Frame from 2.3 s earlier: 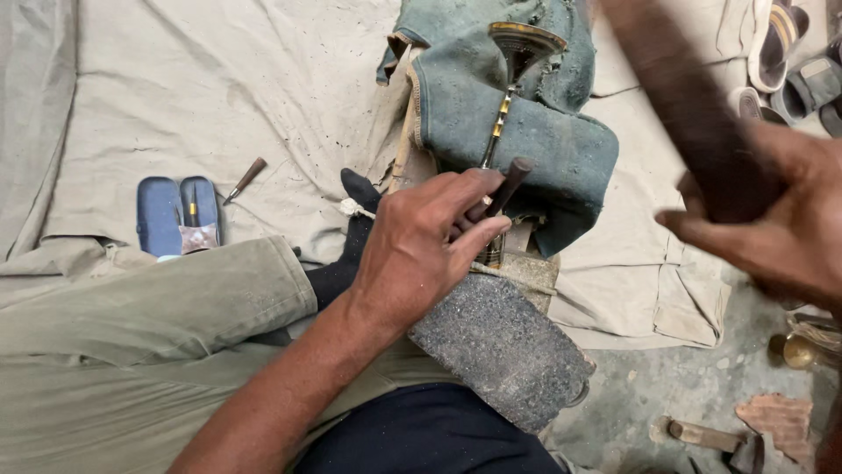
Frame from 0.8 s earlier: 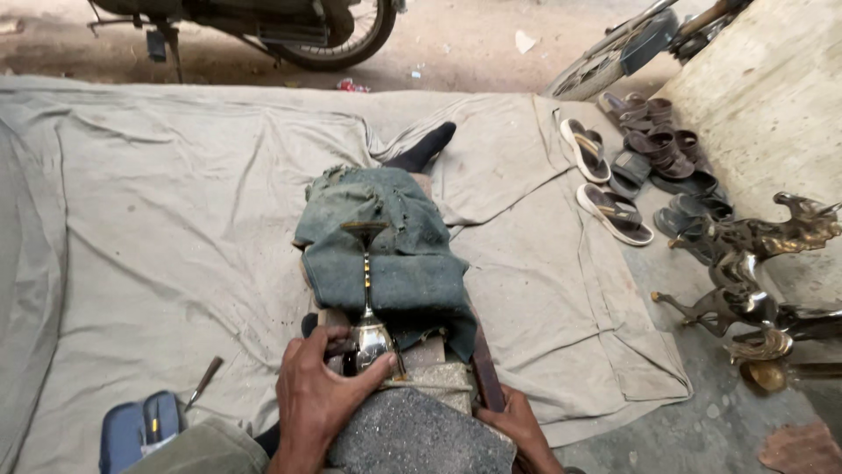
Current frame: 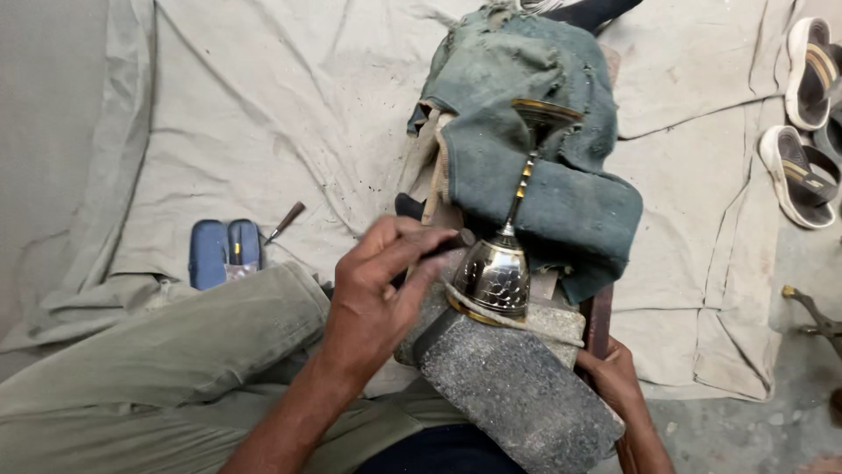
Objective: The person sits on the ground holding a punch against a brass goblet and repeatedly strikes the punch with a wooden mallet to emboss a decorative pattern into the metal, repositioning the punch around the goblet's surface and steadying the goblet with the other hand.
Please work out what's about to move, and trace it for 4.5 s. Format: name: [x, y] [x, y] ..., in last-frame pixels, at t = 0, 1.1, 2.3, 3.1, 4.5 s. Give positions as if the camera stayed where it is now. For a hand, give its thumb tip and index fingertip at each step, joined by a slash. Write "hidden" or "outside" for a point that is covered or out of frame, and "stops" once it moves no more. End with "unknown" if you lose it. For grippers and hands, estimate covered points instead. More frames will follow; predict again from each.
dark wooden mallet stick: [599, 329] [586, 238] [725, 199] [671, 148] [637, 206]
dark metal punch: [445, 246] [465, 309] [500, 214] [535, 218] [527, 226]
engraved brass goblet: [510, 224] [513, 225] [528, 201] stops
left hand: [436, 266]/[445, 235] [480, 319]/[482, 281] [508, 256]/[501, 214] [530, 261]/[533, 199] [527, 268]/[518, 213]
right hand: [563, 343]/[564, 336] [564, 325]/[563, 285] [635, 302]/[660, 223] [680, 238]/[685, 176] [697, 259]/[683, 221]

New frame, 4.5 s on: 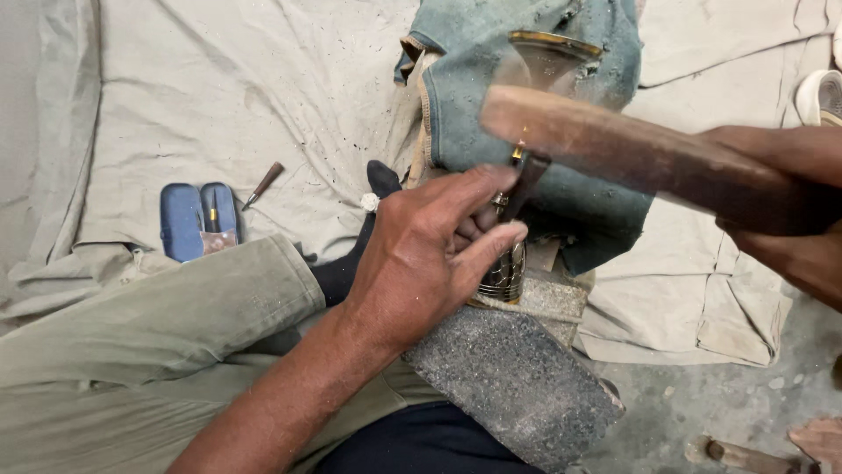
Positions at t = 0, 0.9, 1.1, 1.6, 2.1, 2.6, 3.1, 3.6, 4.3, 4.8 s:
dark wooden mallet stick: [651, 161] [631, 167] [725, 110] [621, 127] [540, 171] [528, 132] [524, 170] [548, 193] [618, 199] [747, 253]
dark metal punch: [521, 188] [489, 217] [460, 255] [457, 230] [456, 237] [458, 246] [444, 247] [431, 248] [453, 206] [575, 195]
engraved brass goblet: [510, 169] [510, 169] [510, 169] [510, 169] [510, 169] [510, 169] [530, 198] [517, 136] stops
left hand: [520, 238]/[511, 173] [506, 247]/[486, 199] [486, 278]/[457, 236] [490, 258]/[465, 235] [489, 256]/[458, 243] [489, 255]/[460, 240] [424, 289]/[454, 257] [419, 263]/[434, 234] [477, 254]/[469, 204] [556, 243]/[589, 184]
right hand: [715, 221]/[703, 177] [690, 199]/[683, 152] [664, 227]/[681, 213] [694, 175]/[695, 90] [660, 228]/[644, 126] [673, 229]/[660, 135] [548, 277]/[533, 226] [558, 291]/[542, 231] [564, 271]/[579, 242] [651, 301]/[681, 272]

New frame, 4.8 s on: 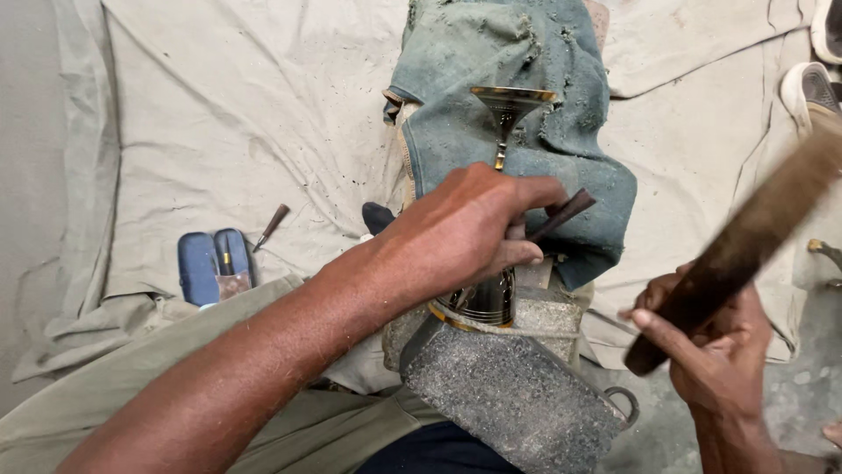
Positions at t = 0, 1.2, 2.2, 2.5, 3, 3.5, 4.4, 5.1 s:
dark wooden mallet stick: [730, 257] [757, 335] [615, 72] [623, 150] [777, 196] [682, 288] [766, 326] [735, 155]
dark metal punch: [555, 219] [587, 269] [471, 217] [464, 229] [541, 207] [587, 270] [554, 236] [529, 228]
left hand: [542, 265]/[568, 207] [567, 279]/[593, 269] [493, 248]/[466, 217] [490, 245]/[461, 227] [533, 254]/[536, 209] [553, 264]/[577, 258] [540, 272]/[567, 232] [523, 264]/[533, 216]
right hand: [645, 309]/[671, 279] [676, 318]/[730, 299] [663, 157]/[643, 103] [692, 146]/[688, 108] [685, 259]/[702, 214] [646, 346]/[655, 321] [694, 330]/[747, 295] [700, 270]/[719, 217]

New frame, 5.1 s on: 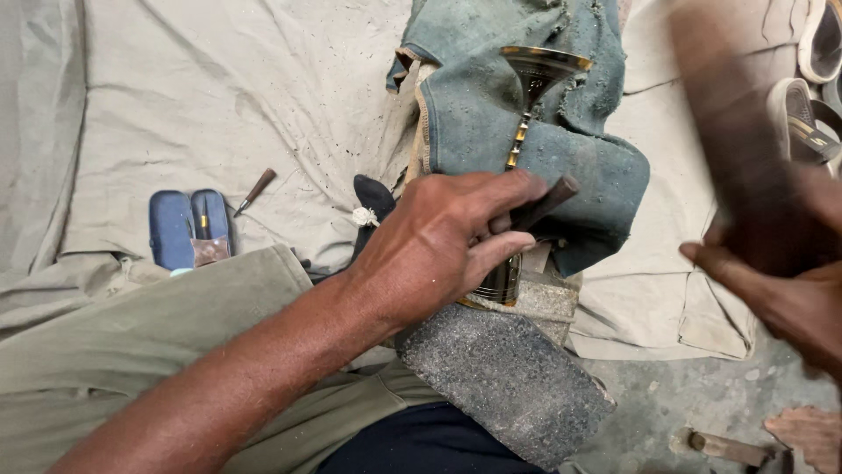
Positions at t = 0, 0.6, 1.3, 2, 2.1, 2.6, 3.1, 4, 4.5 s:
dark wooden mallet stick: [739, 151] [626, 80] [579, 221] [738, 150] [792, 132] [733, 221] [725, 253] [659, 199] [747, 298]
dark metal punch: [541, 207] [479, 205] [317, 173] [543, 185] [544, 188] [563, 213] [512, 204] [570, 214] [595, 267]
left hand: [531, 244]/[546, 195] [499, 242]/[478, 204] [359, 192]/[336, 171] [529, 231]/[543, 175] [529, 237]/[546, 178] [545, 248]/[573, 201] [514, 250]/[511, 201] [541, 253]/[563, 207] [559, 255]/[598, 248]
right hand: [693, 263]/[716, 212] [684, 176]/[656, 104] [678, 277]/[663, 218] [732, 246]/[759, 224] [733, 246]/[770, 222] [699, 294]/[734, 242] [672, 301]/[690, 263] [675, 264]/[678, 224] [638, 316]/[658, 307]

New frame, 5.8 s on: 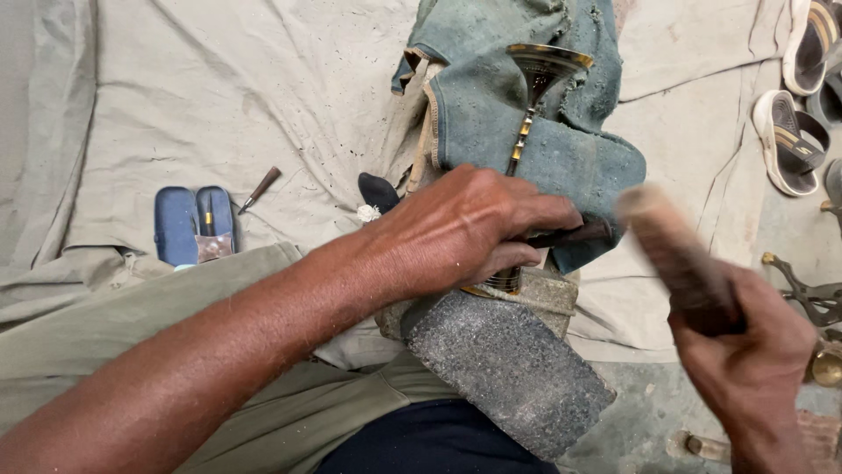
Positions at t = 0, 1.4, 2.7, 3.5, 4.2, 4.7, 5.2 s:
dark wooden mallet stick: [684, 263] [583, 111] [671, 229] [723, 126] [674, 118] [642, 245] [649, 293]
dark metal punch: [572, 236] [399, 200] [468, 198] [506, 187] [545, 202] [565, 239] [569, 263]
left hand: [542, 264]/[578, 221] [437, 223]/[417, 211] [487, 228]/[481, 191] [512, 231]/[504, 179] [530, 242]/[540, 190] [533, 270]/[564, 230] [527, 279]/[571, 246]
right hand: [677, 297]/[695, 269] [660, 213]/[678, 125] [636, 314]/[635, 212] [642, 223]/[661, 195] [613, 205]/[614, 160] [636, 280]/[654, 274] [632, 310]/[642, 306]

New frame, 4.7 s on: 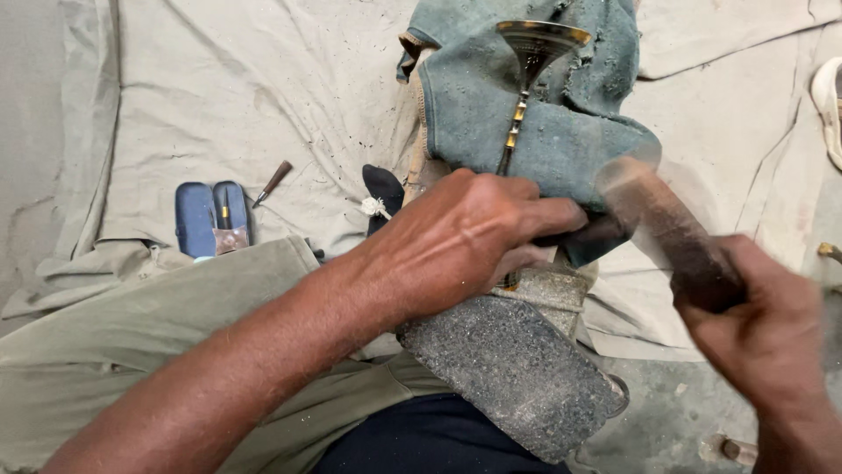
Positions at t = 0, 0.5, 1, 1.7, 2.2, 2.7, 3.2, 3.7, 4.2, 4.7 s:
dark wooden mallet stick: [674, 237] [682, 291] [692, 357] [726, 187] [602, 175] [575, 153] [643, 120] [638, 181] [665, 254] [743, 340]
dark metal punch: [579, 233] [584, 259] [578, 313] [539, 211] [516, 216] [480, 221] [486, 205] [543, 214] [578, 238] [591, 291]
left hand: [545, 266]/[578, 222] [539, 276]/[587, 240] [558, 285]/[586, 301] [526, 252]/[535, 194] [516, 250]/[514, 196] [499, 247]/[477, 210] [507, 237]/[487, 198] [534, 249]/[533, 198] [543, 268]/[571, 224] [563, 270]/[592, 271]
right hand: [666, 276]/[686, 269] [662, 308]/[673, 305] [668, 296]/[686, 311] [684, 270]/[706, 244] [680, 225]/[677, 183] [701, 205]/[683, 159] [731, 183]/[743, 134] [700, 228]/[708, 199] [656, 303]/[672, 292] [637, 306]/[662, 306]

